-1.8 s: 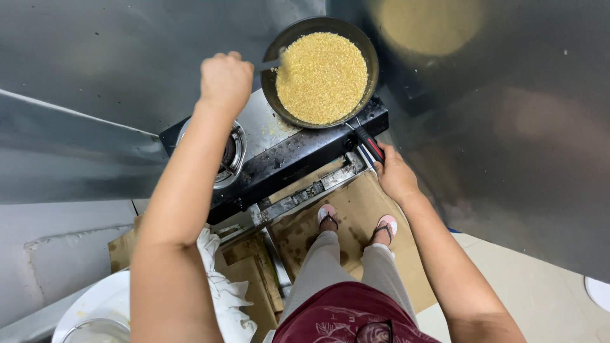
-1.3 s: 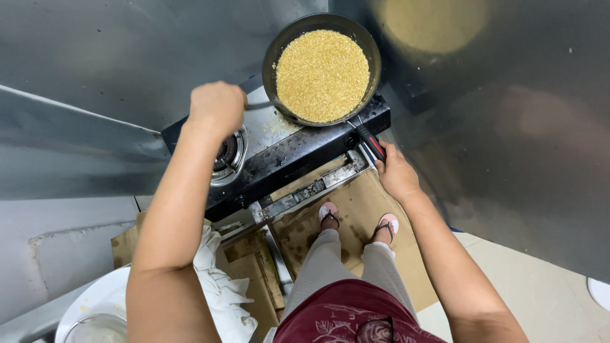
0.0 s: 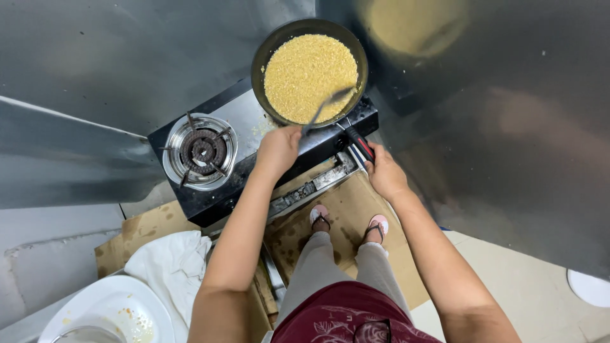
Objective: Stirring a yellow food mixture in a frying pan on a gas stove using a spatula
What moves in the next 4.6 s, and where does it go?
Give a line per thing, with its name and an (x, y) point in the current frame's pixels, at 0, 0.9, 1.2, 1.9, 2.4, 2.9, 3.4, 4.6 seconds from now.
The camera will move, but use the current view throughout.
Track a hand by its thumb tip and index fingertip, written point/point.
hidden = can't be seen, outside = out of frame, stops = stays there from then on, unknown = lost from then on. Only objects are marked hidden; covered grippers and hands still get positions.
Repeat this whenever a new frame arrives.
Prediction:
dark gray slotted spatula: (317, 113) (249, 83) (258, 95) (301, 104) (264, 105) (306, 107) (319, 113) (308, 88)
left hand: (299, 135)/(304, 133) (248, 109)/(244, 102) (253, 118)/(252, 117) (288, 137)/(287, 129) (267, 132)/(265, 129) (290, 137)/(291, 131) (301, 145)/(299, 136) (289, 119)/(288, 113)
right hand: (365, 162)/(369, 144) (392, 188)/(401, 167) (409, 229)/(415, 212) (408, 246)/(410, 230) (407, 250)/(408, 236) (409, 251)/(409, 236) (391, 218)/(400, 196) (372, 169)/(372, 147)

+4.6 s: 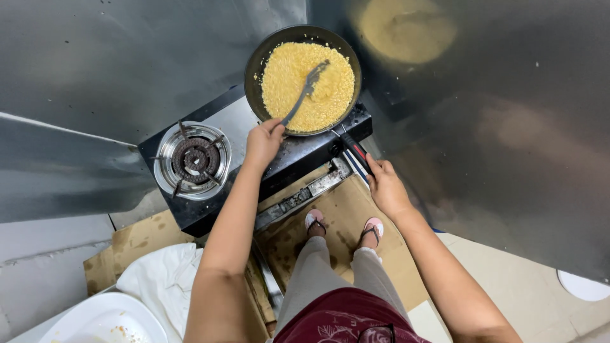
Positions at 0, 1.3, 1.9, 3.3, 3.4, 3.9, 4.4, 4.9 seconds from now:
dark gray slotted spatula: (302, 96) (275, 112) (281, 125) (270, 124) (267, 121) (267, 124) (271, 138) (311, 145)
black frying pan with red-striped handle: (303, 81) (303, 83) (303, 84) (304, 84) (304, 85) (302, 86) (305, 81) (315, 76)
left hand: (283, 128)/(282, 121) (269, 143)/(268, 137) (269, 138)/(273, 140) (273, 176)/(269, 165) (271, 175)/(268, 164) (272, 178)/(268, 166) (282, 181)/(277, 171) (323, 184)/(319, 177)
right hand: (368, 176)/(367, 154) (367, 177)/(366, 155) (367, 177)/(366, 156) (368, 177)/(369, 155) (368, 177)/(369, 155) (369, 178)/(369, 155) (368, 172)/(368, 149) (372, 164)/(374, 138)

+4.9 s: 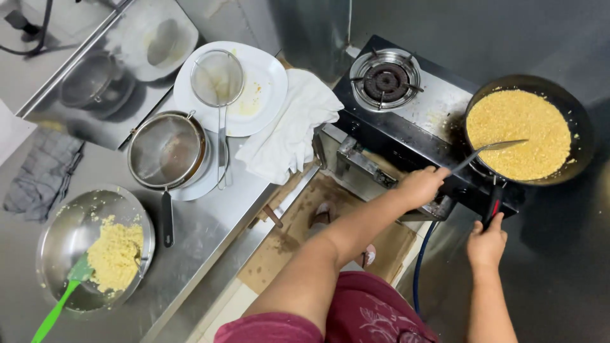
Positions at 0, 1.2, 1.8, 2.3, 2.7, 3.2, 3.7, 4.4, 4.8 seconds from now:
dark gray slotted spatula: (475, 153) (372, 122) (465, 127) (502, 109) (536, 101) (486, 118) (462, 108) (471, 86) (511, 70)
black frying pan with red-striped handle: (527, 131) (533, 133) (533, 120) (533, 118) (537, 116) (535, 115) (538, 115) stops
left hand: (442, 183)/(445, 177) (345, 149)/(351, 145) (443, 124)/(440, 128) (473, 107)/(470, 110) (507, 108)/(508, 107) (455, 120)/(455, 120) (436, 103)/(434, 106) (448, 81)/(445, 83) (476, 72)/(478, 75)
right hand: (479, 222)/(505, 211) (476, 221)/(497, 213) stops

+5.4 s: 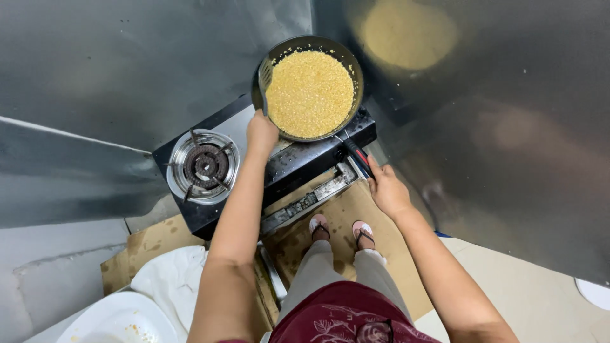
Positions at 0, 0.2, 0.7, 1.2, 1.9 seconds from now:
dark gray slotted spatula: (264, 95) (284, 73) (310, 101) (278, 134) (277, 141)
left hand: (266, 119)/(265, 116) (273, 97)/(274, 91) (286, 117)/(291, 113) (259, 153)/(262, 152) (270, 184)/(270, 173)
right hand: (370, 181)/(370, 158) (369, 180)/(370, 158) (370, 179)/(370, 157) (371, 171)/(373, 158) (345, 160)/(348, 158)

